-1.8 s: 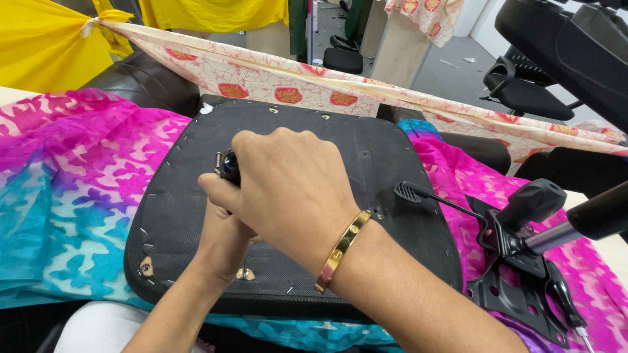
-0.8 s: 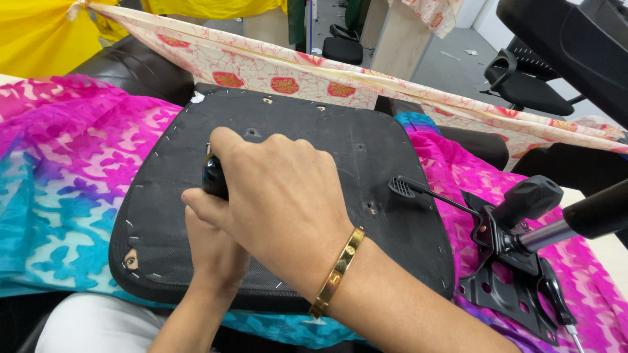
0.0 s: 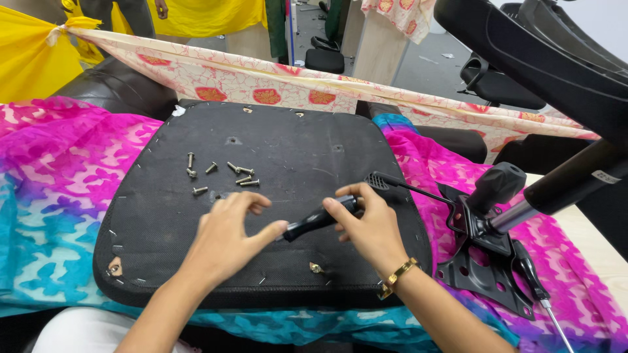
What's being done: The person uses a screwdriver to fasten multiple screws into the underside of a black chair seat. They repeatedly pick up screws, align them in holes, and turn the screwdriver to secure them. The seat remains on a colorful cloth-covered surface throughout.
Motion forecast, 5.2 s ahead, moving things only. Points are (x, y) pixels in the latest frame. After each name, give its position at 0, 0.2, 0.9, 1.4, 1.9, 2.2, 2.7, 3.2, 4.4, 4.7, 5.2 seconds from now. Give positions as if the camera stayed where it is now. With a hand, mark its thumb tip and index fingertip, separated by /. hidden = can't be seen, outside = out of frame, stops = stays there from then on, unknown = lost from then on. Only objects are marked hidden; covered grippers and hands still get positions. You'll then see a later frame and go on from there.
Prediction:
black chair seat: (270, 198) (270, 198) (270, 198) (269, 201) (273, 204) (276, 205) (279, 205) (279, 209) stops
black-handled screwdriver: (309, 224) (307, 241) (319, 231) (319, 231) (319, 231) (319, 231) (319, 231) (319, 231) (319, 231) (339, 212) (343, 222)
left hand: (282, 228)/(262, 207) (187, 228)/(149, 209) (148, 235)/(108, 268) (145, 227)/(131, 258) (145, 235)/(131, 286) (143, 241)/(122, 286) (154, 251)/(125, 291) (148, 243)/(142, 293) (227, 265)/(177, 243) (275, 259)/(250, 220) (239, 237)/(207, 205)
right hand: (324, 202)/(335, 197) (332, 240)/(345, 216) (406, 275)/(435, 253) (406, 246)/(435, 242) (406, 250)/(443, 256) (407, 246)/(434, 250) (414, 235)/(431, 231) (413, 237)/(436, 232) (351, 215)/(358, 181) (328, 223)/(330, 206) (328, 234)/(332, 218)

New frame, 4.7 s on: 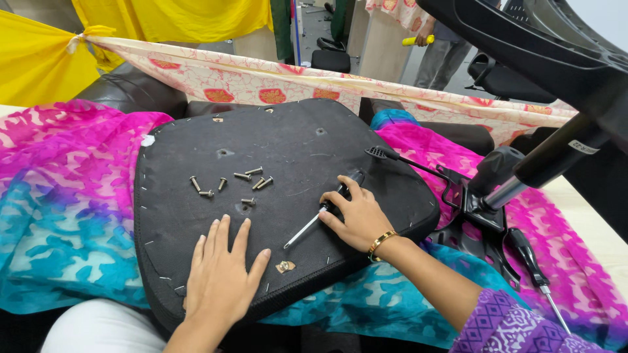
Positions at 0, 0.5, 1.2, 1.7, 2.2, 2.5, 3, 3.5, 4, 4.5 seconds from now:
black-handled screwdriver: (329, 205) (334, 214) (359, 211) (367, 213) (361, 212) (328, 214) (318, 210) (271, 206) (274, 223) (274, 223)
silver screw: (248, 202) (248, 202) (248, 202) (248, 202) (248, 202) (248, 202) (248, 215) (247, 229) stops
left hand: (268, 251)/(244, 215) (234, 231)/(203, 202) (237, 239)/(208, 212) (154, 222)/(152, 196) (225, 233)/(220, 218) (243, 206)/(237, 190) (254, 215)/(252, 210) (246, 242)/(252, 220) (215, 161)/(196, 141) (195, 158)/(196, 151)
right hand: (321, 217)/(323, 200) (321, 227)/(325, 211) (341, 221)/(350, 215) (367, 200)/(375, 191) (362, 196)/(362, 197) (325, 208)/(329, 208) (320, 207)/(324, 209) (289, 226)/(295, 196) (384, 246)/(428, 254) (387, 247)/(392, 263)

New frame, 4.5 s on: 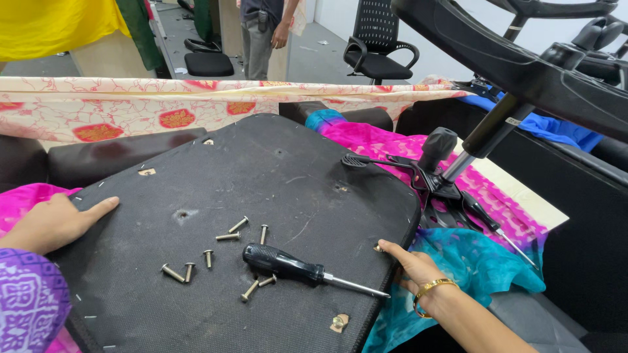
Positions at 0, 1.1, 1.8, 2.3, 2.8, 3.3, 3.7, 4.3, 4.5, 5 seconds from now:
black chair seat: (240, 230) (219, 246) (216, 282) stops
black-handled screwdriver: (309, 272) (309, 272) (309, 272) (290, 250) (312, 250) (313, 241) (307, 245) (309, 247) (310, 249) (289, 270)
silver screw: (267, 281) (267, 281) (267, 281) (267, 281) (260, 285) outside outside hidden hidden hidden
left hand: (110, 215)/(105, 205) (47, 245)/(28, 266) (170, 282)/(156, 263) outside/(218, 322) (270, 294)/(262, 268) outside outside outside outside outside
right hand: (384, 244)/(383, 256) (377, 231)/(376, 237) (329, 226)/(334, 205) (292, 242)/(293, 226) (317, 224)/(297, 224) (317, 219)/(298, 219) (311, 223)/(292, 224) (311, 224)/(292, 227) (312, 224)/(292, 225) (299, 236)/(269, 226)

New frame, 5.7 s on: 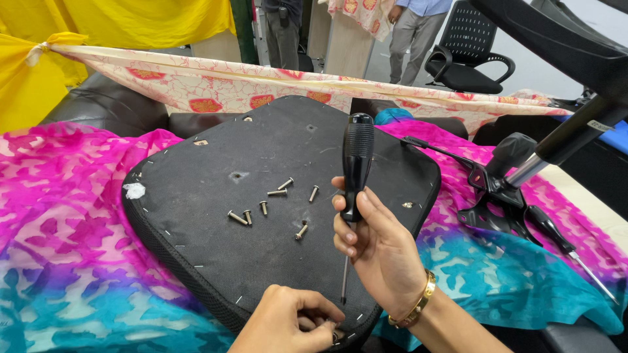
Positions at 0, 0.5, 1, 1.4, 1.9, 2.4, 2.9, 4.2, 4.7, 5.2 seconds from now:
black-handled screwdriver: (352, 201) (364, 214) (363, 229) (363, 236) (356, 257) (373, 265) (367, 267) (363, 255) (365, 247) (347, 257)
left hand: (330, 324)/(339, 312) (333, 336)/(342, 324) (334, 338)/(341, 311) (331, 339)/(344, 329) (347, 351)/(342, 343) (346, 348)/(337, 345) (345, 345)/(333, 345) (341, 337)/(328, 340) (341, 334)/(318, 337) (346, 337)/(326, 339)
right hand: (362, 193)/(335, 183) (376, 202)/(345, 194) (379, 217)/(340, 214) (379, 231)/(339, 224) (355, 276)/(331, 258) (349, 283)/(348, 263) (346, 297)/(352, 234) (351, 284)/(349, 233) (361, 278)/(347, 220) (329, 292)/(340, 237)

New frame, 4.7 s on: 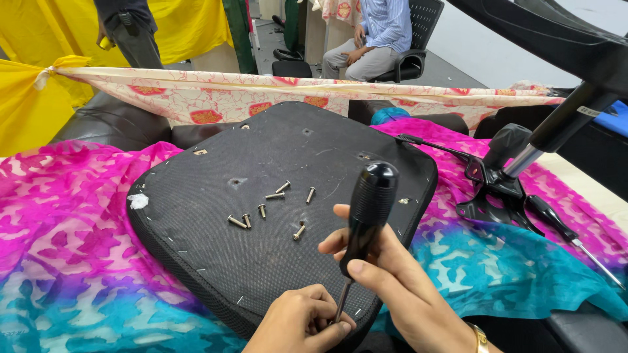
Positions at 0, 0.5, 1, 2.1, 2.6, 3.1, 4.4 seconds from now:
black-handled screwdriver: (360, 240) (344, 251) (343, 254) (358, 244) (349, 254) (352, 259) (353, 265)
left hand: (343, 328)/(320, 332) (348, 330)/(329, 334) (346, 332)/(340, 330) (341, 330)/(323, 335) (342, 332)/(338, 332) stops
right hand: (355, 270)/(341, 215) (326, 285)/(334, 231) (338, 290)/(337, 237) (363, 275)/(338, 216) (336, 288)/(334, 245) (336, 292)/(338, 247) (333, 300)/(333, 257)

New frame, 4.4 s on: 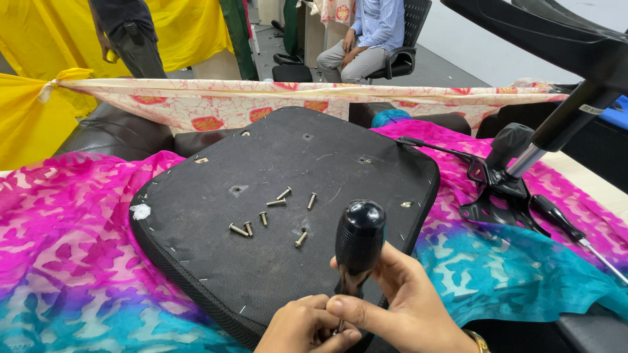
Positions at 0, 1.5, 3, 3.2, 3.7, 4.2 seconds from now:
black-handled screwdriver: (353, 270) (347, 257) (350, 259) (354, 259) (351, 253) (349, 263)
left hand: (355, 337)/(340, 335) (351, 337)/(344, 335) (351, 346)/(352, 328) (349, 345)/(347, 333) (342, 349)/(351, 330) (347, 345)/(347, 332)
right hand: (334, 306)/(334, 262) (359, 277)/(334, 245) (339, 297)/(334, 255) (332, 297)/(338, 260) (356, 279)/(343, 241) (334, 301)/(337, 257)

